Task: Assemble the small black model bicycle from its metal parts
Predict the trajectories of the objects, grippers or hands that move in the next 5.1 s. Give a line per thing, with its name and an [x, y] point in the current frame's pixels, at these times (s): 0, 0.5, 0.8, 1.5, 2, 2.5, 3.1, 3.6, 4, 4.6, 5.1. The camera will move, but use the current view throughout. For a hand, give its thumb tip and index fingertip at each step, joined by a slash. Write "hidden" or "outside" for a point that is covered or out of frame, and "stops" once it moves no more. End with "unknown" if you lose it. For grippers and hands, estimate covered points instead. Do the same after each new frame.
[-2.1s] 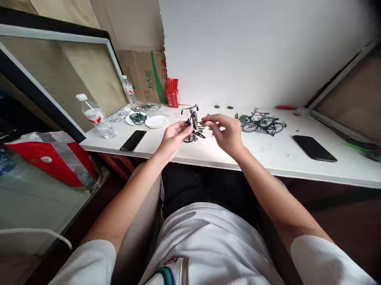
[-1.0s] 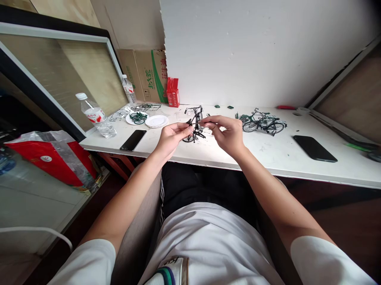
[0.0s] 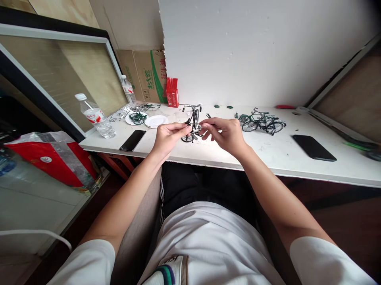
partly assembled black model bicycle: [193, 119] [191, 115] [190, 109] [192, 106] [192, 107] [190, 104] [190, 103] [188, 101] [190, 96] [194, 100] [193, 104]
left hand: [194, 128]/[191, 127] [196, 128]/[192, 125] [195, 129]/[190, 122] [193, 127]/[187, 121] [189, 126]/[185, 124] [187, 126]/[185, 125] [185, 125]/[183, 127] [183, 125]/[181, 128] [185, 124]/[184, 122] [186, 122]/[184, 120] [184, 122]/[181, 124]
right hand: [204, 126]/[200, 128] [205, 121]/[200, 129] [206, 120]/[201, 130] [202, 130]/[200, 123] [200, 132]/[202, 133] [201, 131]/[200, 138] [201, 129]/[199, 141] [203, 123]/[201, 143] [209, 117]/[202, 139] [201, 130]/[197, 128] [198, 133]/[196, 138]

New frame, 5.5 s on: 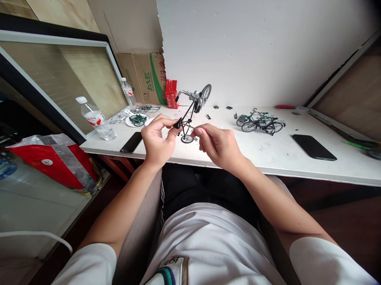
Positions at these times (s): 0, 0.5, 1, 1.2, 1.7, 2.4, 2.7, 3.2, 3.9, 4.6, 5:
partly assembled black model bicycle: [193, 107] [195, 107] [200, 107] [200, 106] [200, 105] [189, 122] [188, 122] [189, 123] [191, 124] [189, 118] [176, 110]
small black-handled screwdriver: [193, 127] [215, 116] [226, 113] [227, 114] [226, 116] [205, 118] [204, 119] [203, 120] [202, 121] [213, 114] [213, 132]
left hand: [187, 125]/[179, 125] [184, 122]/[179, 121] [185, 120]/[186, 118] [190, 124]/[186, 117] [190, 123]/[187, 118] [198, 130]/[194, 123] [197, 128]/[194, 124] [197, 136]/[193, 124] [199, 137]/[196, 125] [188, 122]/[188, 116] [181, 121]/[179, 114]
right hand: [198, 134]/[193, 138] [210, 116]/[211, 126] [203, 121]/[222, 124] [203, 120]/[222, 125] [203, 121]/[222, 125] [196, 129]/[212, 133] [196, 129]/[212, 133] [195, 130]/[211, 134] [194, 129]/[209, 135] [217, 106]/[214, 124] [210, 129]/[210, 134]

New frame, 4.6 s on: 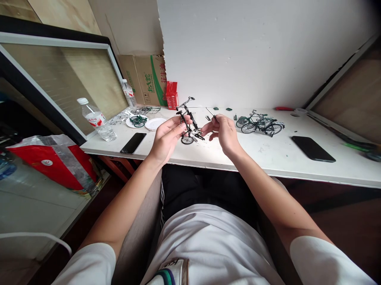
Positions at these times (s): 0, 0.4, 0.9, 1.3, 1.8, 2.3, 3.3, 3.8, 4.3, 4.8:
partly assembled black model bicycle: [189, 120] [176, 112] [186, 122] [173, 131] [165, 131] [167, 131] [174, 127] [193, 132] stops
small black-handled screwdriver: [213, 116] [213, 133] [212, 136] [211, 136] [211, 138] [211, 139] [211, 139] hidden hidden hidden
left hand: [188, 124]/[189, 118] [181, 123]/[179, 115] [181, 129]/[181, 123] [170, 135]/[169, 132] [163, 131]/[162, 133] [169, 135]/[163, 134] [173, 133]/[170, 131] [190, 139]/[186, 134] [196, 143]/[198, 139] [195, 143]/[193, 143]
right hand: [216, 108]/[214, 125] [210, 131]/[210, 135] [211, 136]/[212, 136] [210, 136]/[210, 134] [207, 134]/[205, 133] [187, 132]/[186, 134] [191, 125]/[189, 127] [205, 140]/[203, 141] [204, 144]/[202, 145] [208, 139]/[205, 142]

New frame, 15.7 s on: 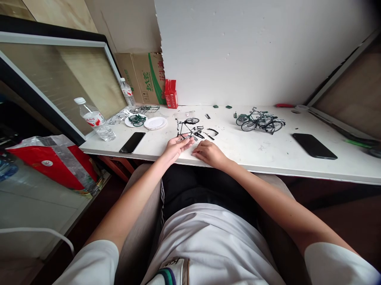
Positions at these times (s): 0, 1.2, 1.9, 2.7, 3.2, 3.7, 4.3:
partly assembled black model bicycle: [186, 129] [193, 135] stops
left hand: [189, 139]/[188, 135] [193, 143]/[193, 141] [195, 145]/[197, 142] stops
right hand: [192, 154]/[192, 154] [201, 142]/[201, 143] [199, 143]/[200, 145] stops

